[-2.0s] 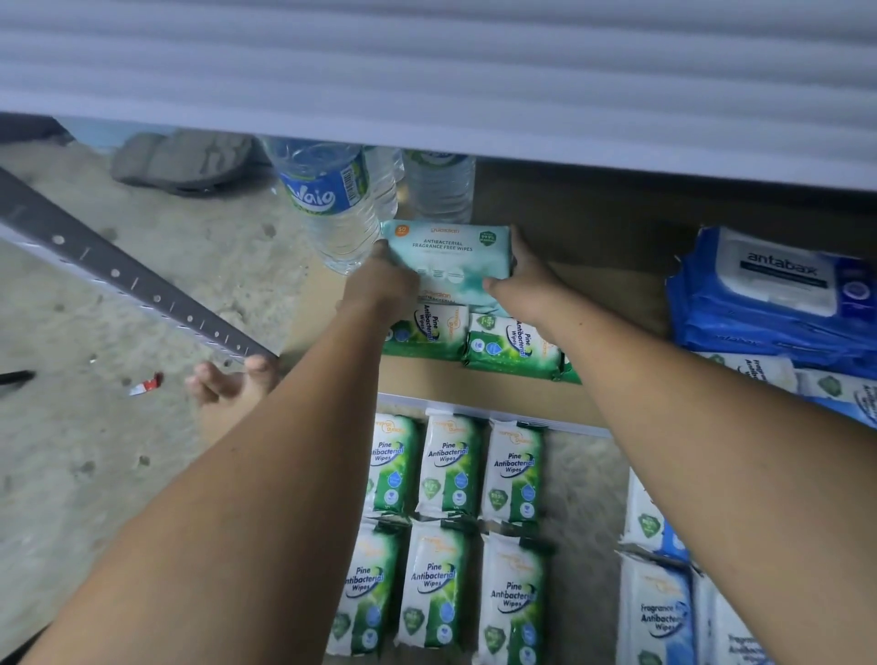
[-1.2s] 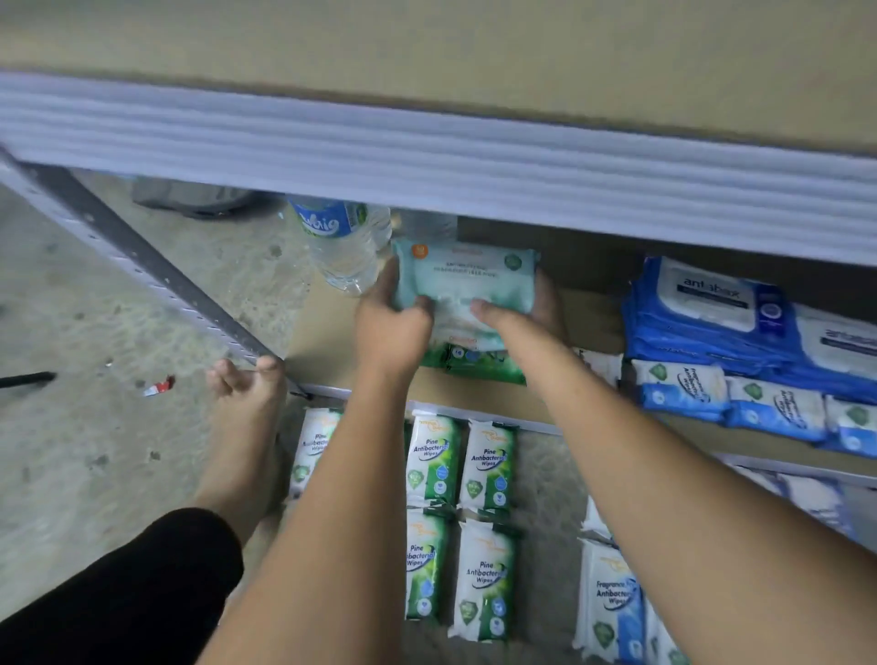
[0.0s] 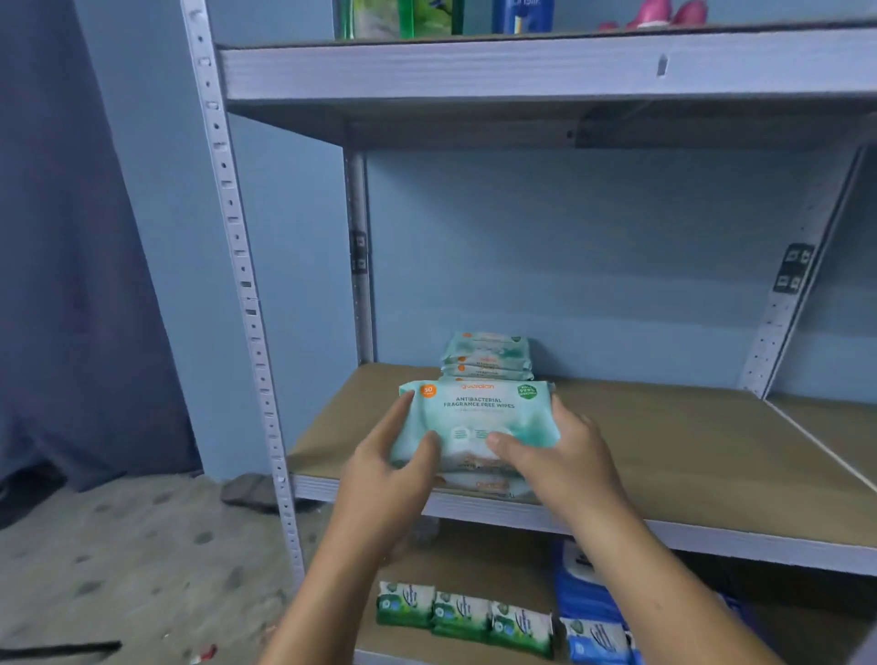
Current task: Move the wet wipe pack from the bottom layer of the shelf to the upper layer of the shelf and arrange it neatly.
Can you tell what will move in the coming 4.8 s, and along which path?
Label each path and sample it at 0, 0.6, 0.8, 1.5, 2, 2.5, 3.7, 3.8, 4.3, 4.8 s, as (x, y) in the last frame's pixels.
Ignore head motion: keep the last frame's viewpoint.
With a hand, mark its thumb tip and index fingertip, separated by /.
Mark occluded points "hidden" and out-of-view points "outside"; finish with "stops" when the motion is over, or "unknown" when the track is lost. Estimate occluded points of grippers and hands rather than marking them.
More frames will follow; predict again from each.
stack of teal wet wipe packs: (476, 429) (475, 435) (471, 433) (465, 433) (396, 397) (402, 366) (410, 359) (410, 360) (409, 359) (407, 367)
left hand: (431, 433)/(414, 390) (444, 431)/(429, 408) (458, 445)/(446, 409) (453, 470)/(456, 433) (379, 416)/(385, 387) (381, 382)/(390, 359) (386, 374)/(379, 366) (387, 373)/(380, 365) (384, 373)/(381, 364) (401, 467)/(398, 449)
right hand: (488, 437)/(510, 412) (505, 452)/(505, 423) (498, 459)/(500, 401) (498, 480)/(481, 436) (424, 427)/(407, 392) (427, 380)/(413, 352) (442, 379)/(438, 363) (442, 377)/(437, 363) (432, 377)/(434, 368) (464, 479)/(457, 456)

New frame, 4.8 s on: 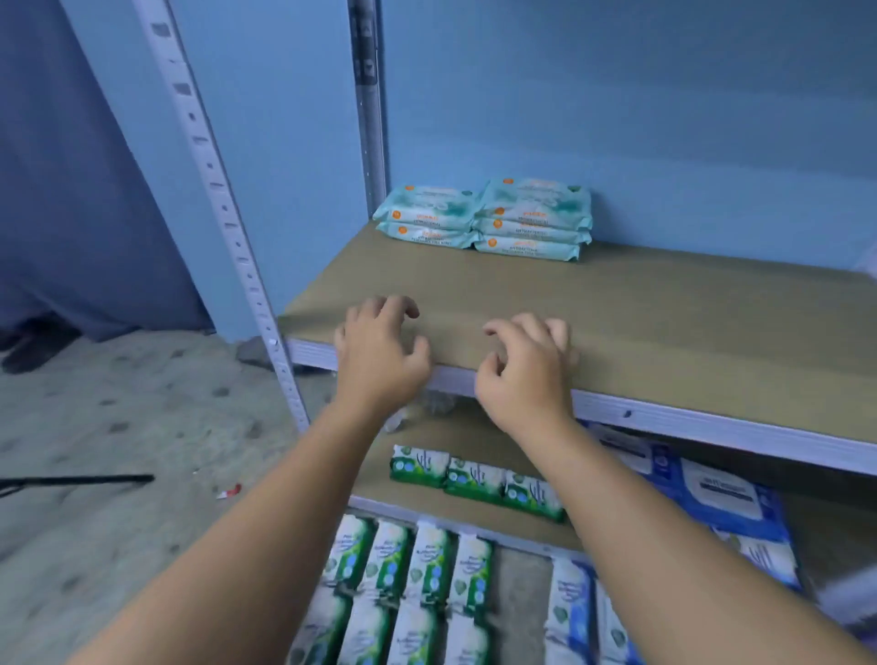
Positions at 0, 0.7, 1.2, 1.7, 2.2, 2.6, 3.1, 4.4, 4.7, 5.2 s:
stack of small green-white wipe packs: (414, 638) (414, 638) (419, 617) (439, 626) (450, 641) (450, 654) outside (438, 324) (430, 322) (418, 309)
stack of small green-white wipe packs: (466, 643) (466, 643) (456, 617) (466, 633) (483, 644) (485, 655) outside (492, 325) (493, 317) (465, 314)
left hand: (417, 340)/(413, 319) (392, 662)/(383, 651) (405, 658)/(401, 660) (432, 655)/(415, 650) outside outside/(437, 650) (461, 638)/(435, 597) (429, 301)/(416, 300) (435, 311)/(431, 285) (411, 339)/(427, 304)
right hand: (496, 360)/(489, 331) outside (461, 664)/outside outside outside outside/(502, 664) (508, 606)/(529, 577) (494, 308)/(517, 292) (487, 343)/(488, 318) (470, 346)/(459, 332)

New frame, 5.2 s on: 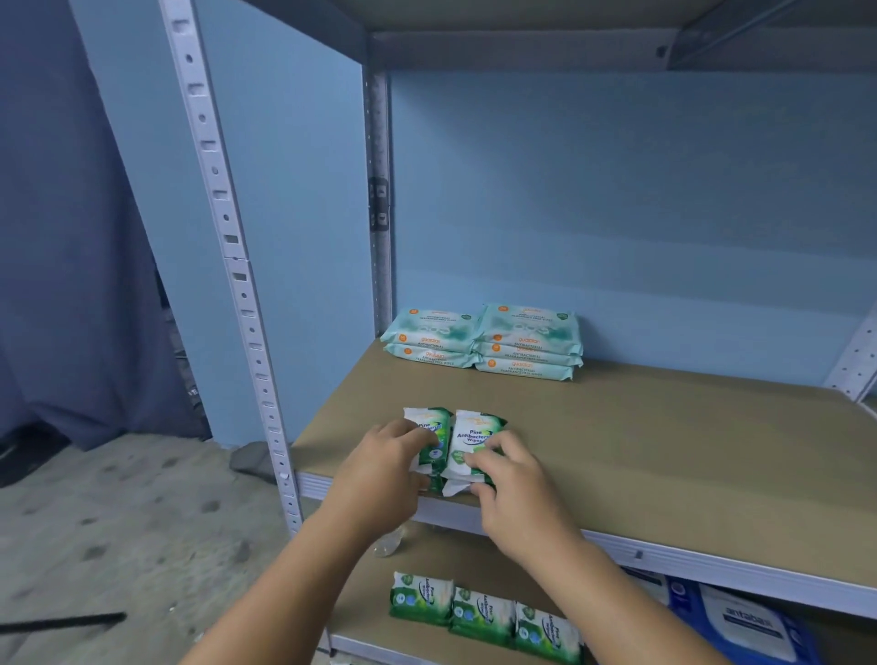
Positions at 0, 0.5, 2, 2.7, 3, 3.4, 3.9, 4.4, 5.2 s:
stack of small green-white wipe packs: (428, 443) (387, 389) (389, 368) stops
stack of small green-white wipe packs: (473, 450) (421, 395) (421, 371) stops
left hand: (421, 473)/(437, 437) (365, 411)/(384, 391) (364, 397)/(373, 364) outside outside outside outside outside outside
right hand: (479, 481)/(467, 465) (422, 417)/(412, 404) (433, 403)/(422, 377) outside outside outside outside outside outside

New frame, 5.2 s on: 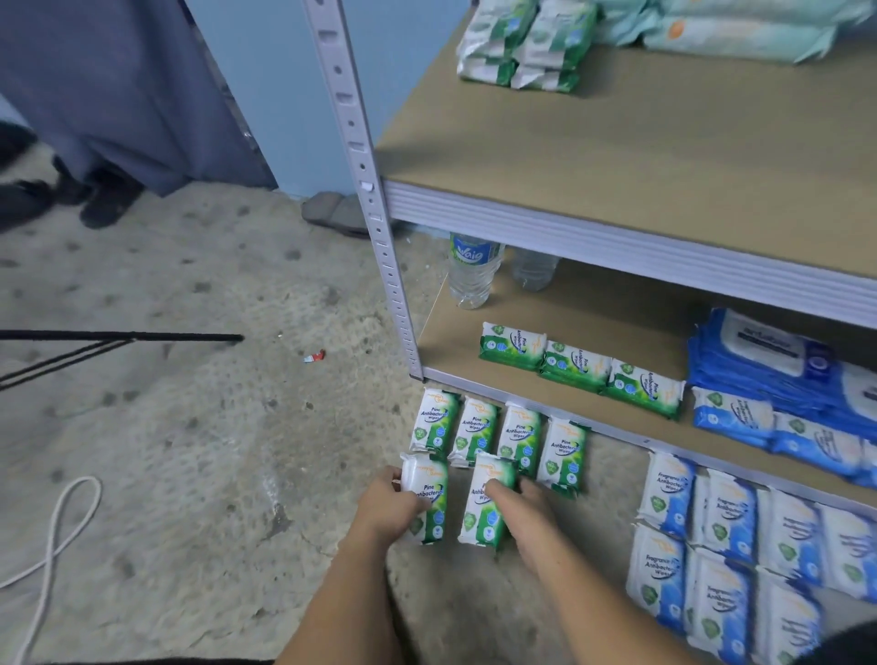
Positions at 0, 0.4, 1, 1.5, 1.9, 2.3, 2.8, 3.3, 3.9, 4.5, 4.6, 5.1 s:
stack of small green-white wipe packs: (425, 496) (493, 451) (722, 146) (665, 164) (671, 163) (669, 157) (649, 124) (631, 43) (637, 36) (625, 45) stops
stack of small green-white wipe packs: (488, 500) (573, 471) outside (759, 163) (765, 165) (765, 167) (744, 121) (701, 47) (694, 47) (702, 51) stops
left hand: (426, 505)/(412, 482) (500, 465)/(471, 409) (755, 103)/outside (677, 110)/(670, 52) (680, 129)/(679, 110) (655, 186)/(702, 139) (626, 170)/(680, 112) (595, 101)/(642, 34) (601, 77)/outside (522, 299)/(545, 264) (528, 347)/(550, 322) (492, 430)/(504, 406)
right hand: (483, 489)/(485, 489) (572, 460)/(568, 446) outside (774, 132)/(757, 158) (773, 156)/(773, 150) (754, 161)/(738, 151) (755, 184)/(729, 147) (699, 124)/(673, 74) (690, 112)/(710, 15) (765, 296)/(733, 255) (737, 380)/(708, 346) (705, 457)/(668, 453)

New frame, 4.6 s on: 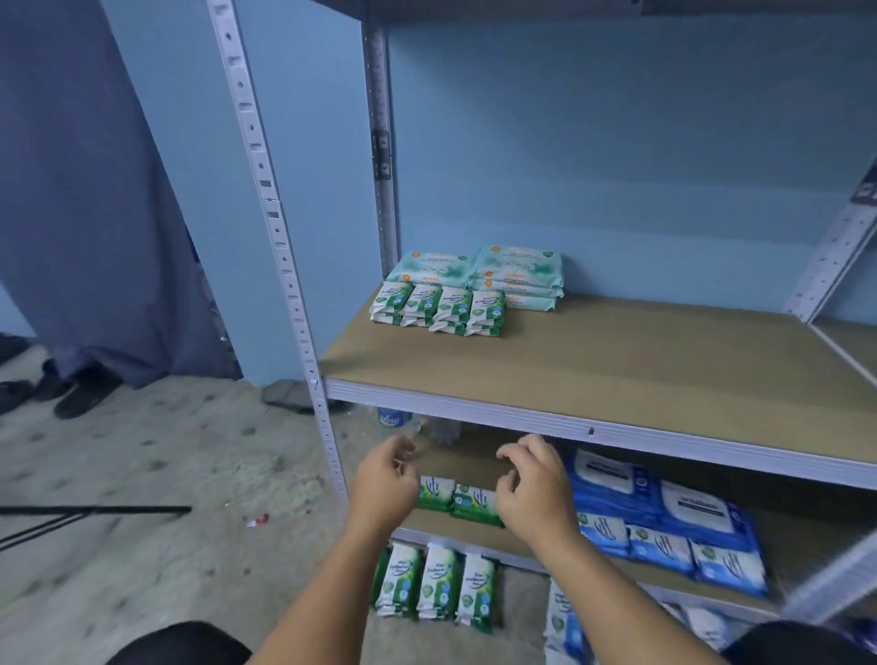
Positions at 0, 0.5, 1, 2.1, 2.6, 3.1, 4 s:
stack of small green-white wipe packs: (438, 583) (438, 583) (438, 583) (446, 575) (457, 582) (445, 578) (461, 379)
stack of small green-white wipe packs: (477, 591) (477, 591) (477, 591) (476, 582) (490, 588) (507, 565) (562, 353)
left hand: (404, 469)/(416, 453) (395, 543)/(406, 527) (415, 571)/(416, 562) (446, 585)/(435, 583) (456, 587)/(447, 587) (451, 573)/(443, 585) (465, 378)/(461, 370)
right hand: (514, 476)/(500, 459) (526, 538)/(508, 542) (501, 559)/(494, 564) (477, 577)/(481, 589) (492, 589)/(494, 596) (506, 564)/(510, 567) (562, 340)/(574, 325)

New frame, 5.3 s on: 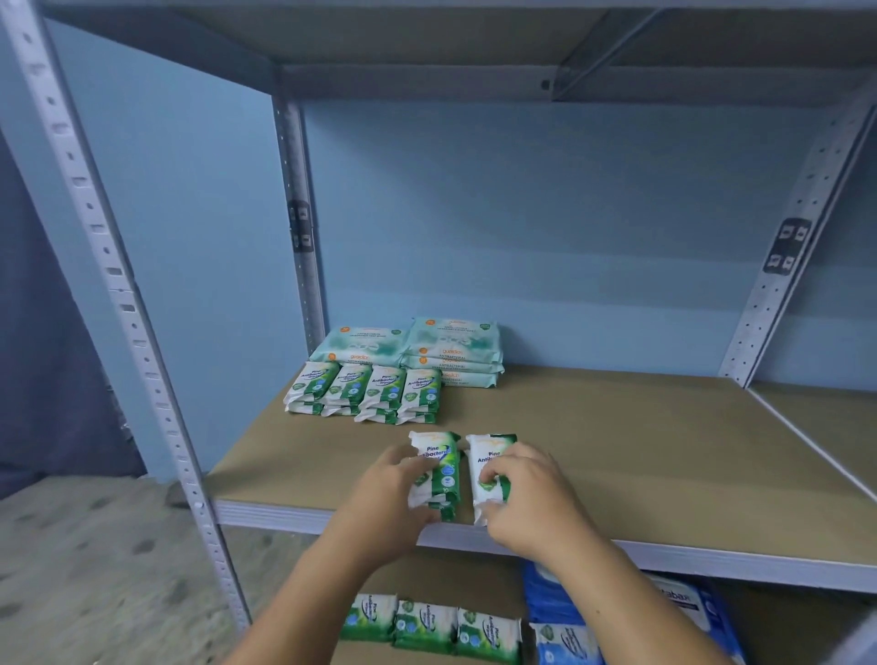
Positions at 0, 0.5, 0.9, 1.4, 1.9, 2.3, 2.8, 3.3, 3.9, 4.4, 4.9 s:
stack of small green-white wipe packs: (434, 473) (455, 460) (462, 422) (459, 397) (459, 395) (460, 395) (458, 397) (458, 397) (458, 397) (458, 397) hidden
stack of small green-white wipe packs: (492, 476) (499, 474) (508, 437) (499, 404) (495, 400) (496, 400) (499, 399) (499, 399) (499, 399) (499, 399) hidden
left hand: (439, 507)/(438, 451) (459, 489)/(458, 448) (461, 464)/(457, 428) (455, 426)/(454, 396) (438, 425)/(449, 398) (441, 426)/(449, 399) (445, 426)/(440, 385) (304, 568)/(330, 536) outside outside outside
right hand: (487, 499)/(479, 480) (503, 508)/(487, 483) (514, 493)/(494, 462) (511, 429)/(491, 412) (509, 432)/(493, 398) (511, 430)/(504, 409) (515, 439)/(516, 371) (464, 546)/(430, 499) outside outside outside

